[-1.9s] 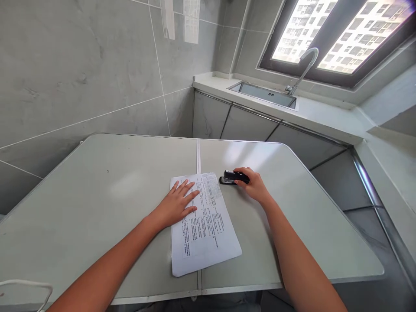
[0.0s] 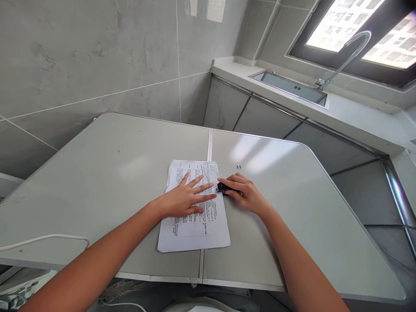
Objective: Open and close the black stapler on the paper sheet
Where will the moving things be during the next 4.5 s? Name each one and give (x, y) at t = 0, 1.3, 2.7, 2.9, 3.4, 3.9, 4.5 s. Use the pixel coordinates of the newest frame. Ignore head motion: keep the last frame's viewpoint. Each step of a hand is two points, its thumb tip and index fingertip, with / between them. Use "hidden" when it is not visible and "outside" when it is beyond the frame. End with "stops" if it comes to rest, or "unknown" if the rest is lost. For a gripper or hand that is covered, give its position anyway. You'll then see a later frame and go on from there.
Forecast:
black stapler: (228, 188) (222, 187) (195, 180) (217, 188) (240, 193) (240, 193) (232, 196)
printed white paper sheet: (194, 205) (195, 206) (191, 207) (213, 213) (233, 217) (233, 217) (236, 226)
left hand: (204, 212)/(219, 198) (203, 212)/(218, 199) (145, 146)/(144, 160) (140, 145)/(139, 160) (138, 142)/(139, 156) (139, 144)/(143, 151) (141, 144)/(145, 152)
right hand: (228, 190)/(218, 179) (221, 190)/(209, 183) (201, 188)/(199, 183) (224, 195)/(221, 189) (280, 164)/(274, 175) (261, 169)/(263, 176) (236, 209)/(227, 197)

